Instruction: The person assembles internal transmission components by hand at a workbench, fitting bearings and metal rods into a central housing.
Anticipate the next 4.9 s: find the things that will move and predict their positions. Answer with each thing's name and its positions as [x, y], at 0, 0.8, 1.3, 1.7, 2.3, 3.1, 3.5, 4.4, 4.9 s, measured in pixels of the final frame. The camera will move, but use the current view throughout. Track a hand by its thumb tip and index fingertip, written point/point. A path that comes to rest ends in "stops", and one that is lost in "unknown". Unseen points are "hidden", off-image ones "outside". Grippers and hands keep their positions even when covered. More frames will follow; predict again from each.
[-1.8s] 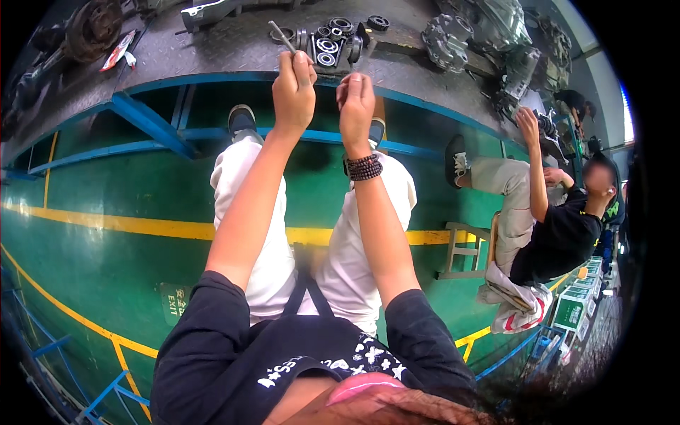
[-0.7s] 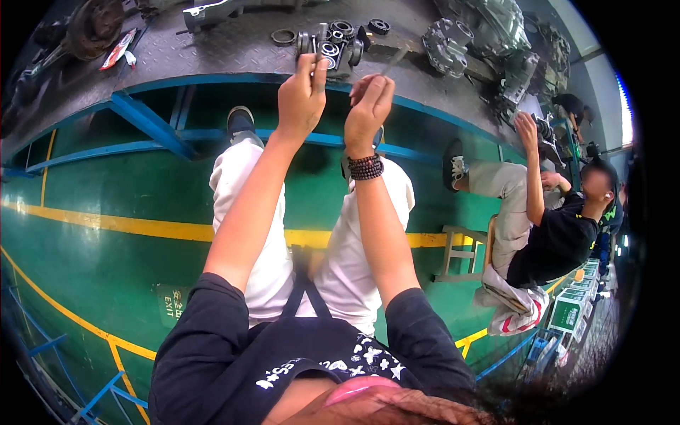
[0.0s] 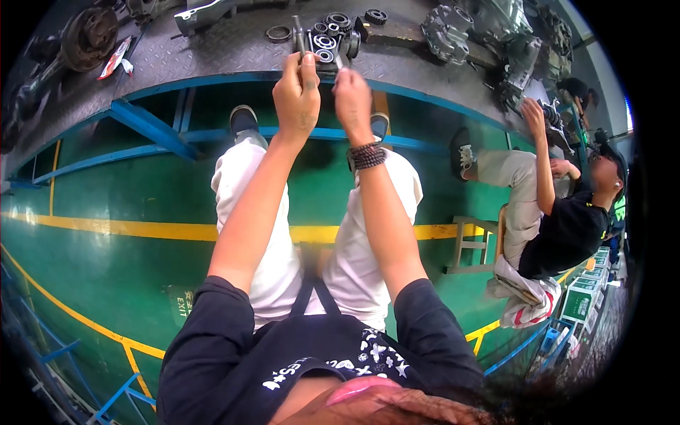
thin metal rod: [301, 38] [296, 52] [310, 53] [296, 46] [293, 37] [298, 60] [306, 64] [303, 53] [303, 47]
thin metal rod: [338, 60] [322, 57] [327, 61] [320, 65] [321, 59] [322, 68] stops
left hand: [307, 55]/[313, 59] [316, 63]/[312, 64] [307, 58]/[316, 63] [295, 56]/[303, 50] [293, 51]/[297, 44] [295, 65]/[296, 63] [302, 69]/[307, 65] [303, 65]/[297, 53] [301, 55]/[295, 44]
right hand: [346, 61]/[339, 76] [339, 72]/[336, 74] [337, 76]/[332, 76] [329, 74]/[326, 75] [333, 73]/[325, 78] [329, 78]/[322, 83] [330, 78]/[320, 80] [328, 74]/[315, 76] [322, 78]/[310, 82]

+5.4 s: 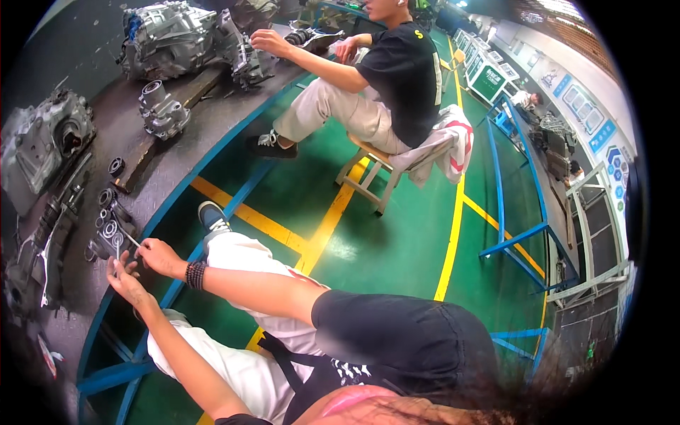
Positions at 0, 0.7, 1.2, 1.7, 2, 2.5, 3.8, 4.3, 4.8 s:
thin metal rod: [117, 250] [111, 247] [108, 249] [114, 252] [118, 253] [89, 261] [104, 248] [106, 263] [97, 264]
thin metal rod: [132, 240] [127, 239] [125, 240] [132, 249] [140, 237] [136, 231] [137, 231] [139, 235] [129, 207]
left hand: [113, 258]/[111, 255] [114, 257]/[116, 250] [112, 256]/[114, 250] [116, 258]/[117, 255] [128, 248]/[126, 250] [107, 259]/[105, 259] [107, 257]/[118, 253] [109, 263]/[117, 254] [106, 263]/[112, 255]
right hand: [137, 244]/[138, 253] [134, 243]/[136, 248] [129, 246]/[134, 253] [137, 265]/[142, 269] [143, 249]/[145, 256] [141, 233]/[145, 244] [142, 237]/[148, 249] [144, 244]/[150, 254] [137, 221]/[140, 230]

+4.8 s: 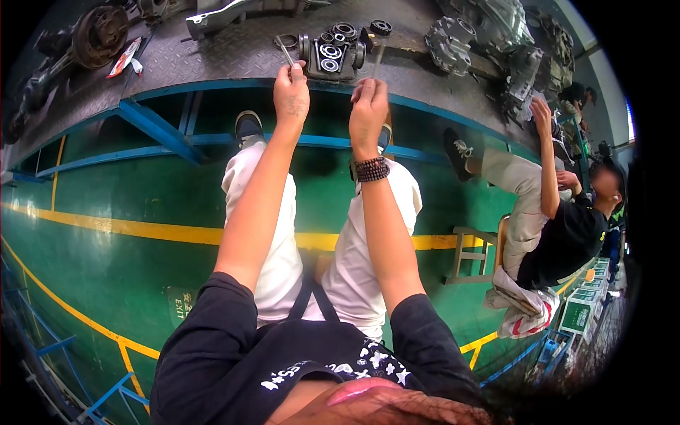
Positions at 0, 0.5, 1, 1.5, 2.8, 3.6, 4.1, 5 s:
thin metal rod: [286, 53] [289, 56] [304, 54] [315, 53] [299, 40] [291, 35] [306, 43] [348, 56]
thin metal rod: [377, 63] [370, 64] [355, 63] [389, 60] [372, 60] [367, 64] [363, 64] [356, 64]
left hand: [297, 62]/[305, 64] [300, 63]/[307, 67] [308, 63]/[315, 65] [316, 67]/[321, 71] [304, 57]/[312, 57] [298, 55]/[308, 55] [304, 58]/[311, 63] [336, 72]/[338, 81]

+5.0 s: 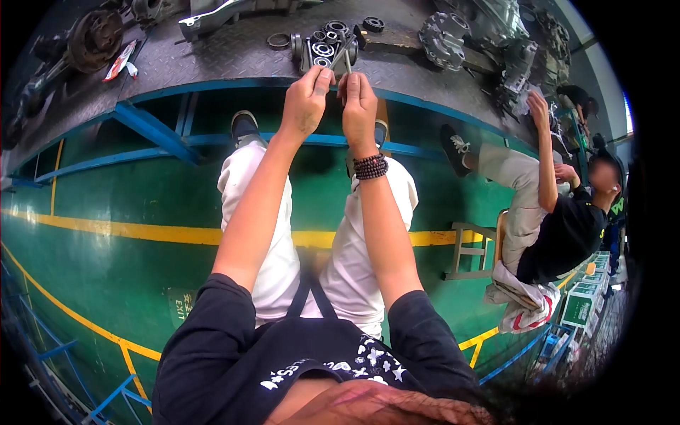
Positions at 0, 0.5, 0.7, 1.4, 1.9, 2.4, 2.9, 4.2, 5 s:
thin metal rod: [340, 54] [336, 71] [339, 63] [294, 40] [279, 30] [300, 38] [293, 32] [301, 40] [297, 31]
thin metal rod: [348, 62] [326, 72] [344, 64] [377, 49] [362, 60] [372, 50] [364, 55] [366, 58] [358, 57]
left hand: [328, 70]/[331, 79] [327, 74]/[324, 86] [328, 68]/[330, 78] [291, 54]/[304, 64] [286, 50]/[296, 57] [296, 55]/[303, 65] [287, 49]/[299, 59] [295, 52]/[310, 60] [296, 48]/[308, 58]
right hand: [352, 73]/[342, 86] [337, 79]/[328, 89] [345, 76]/[333, 86] [373, 68]/[360, 76] [370, 71]/[357, 83] [380, 65]/[364, 75] [372, 67]/[362, 77] [370, 67]/[359, 77] [368, 66]/[357, 75]

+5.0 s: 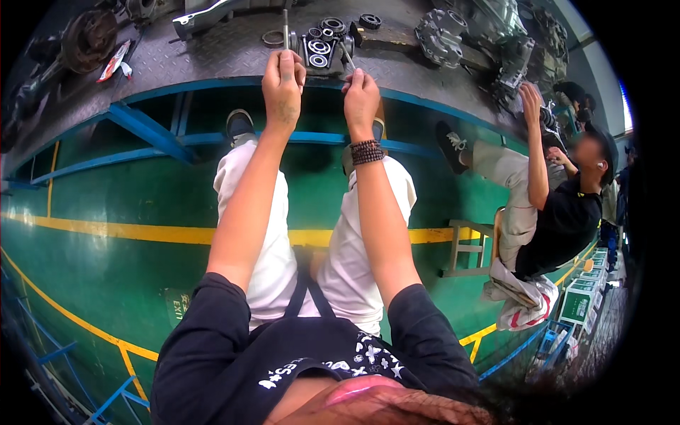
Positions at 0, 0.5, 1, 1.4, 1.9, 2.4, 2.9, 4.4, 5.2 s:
thin metal rod: [286, 32] [280, 44] [286, 53] [278, 52] [305, 65] [293, 57] [281, 50] [290, 42] [289, 52]
thin metal rod: [347, 56] [353, 55] [352, 58] [344, 53] [339, 66] [324, 75] [354, 63] [353, 52] [352, 49]
left hand: [285, 49]/[297, 58] [282, 57]/[292, 67] [282, 61]/[292, 71] [280, 62]/[290, 72] [296, 68]/[300, 84] [316, 70]/[313, 73] [285, 61]/[294, 65] [282, 55]/[296, 61] [281, 55]/[297, 63]
right hand: [357, 65]/[346, 75] [364, 68]/[349, 78] [357, 65]/[345, 74] [354, 67]/[339, 76] [347, 75]/[334, 83] [335, 81]/[323, 85] [349, 75]/[337, 67] [347, 65]/[340, 69] [361, 64]/[349, 68]

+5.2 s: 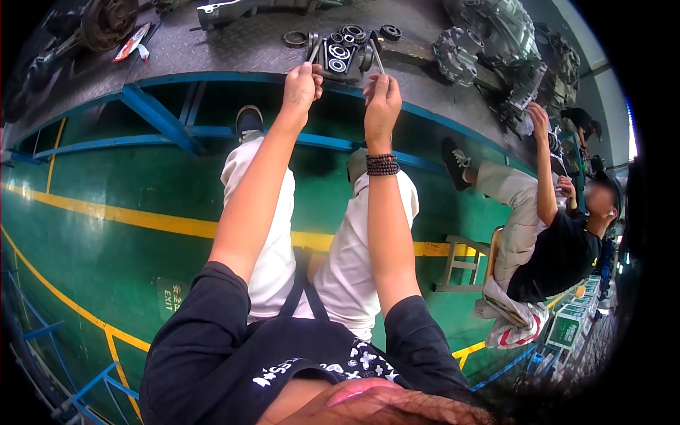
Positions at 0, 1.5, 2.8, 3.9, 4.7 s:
thin metal rod: [314, 52] [307, 37] [308, 39] [318, 50] [322, 54]
left hand: [306, 54]/[321, 64] [301, 48]/[319, 56] [303, 51]/[314, 63] [309, 53]/[324, 64] [323, 62]/[331, 73]
right hand: [384, 73]/[371, 75] [375, 77]/[364, 80] [384, 80]/[369, 85] [377, 82]/[367, 82] [370, 81]/[359, 79]

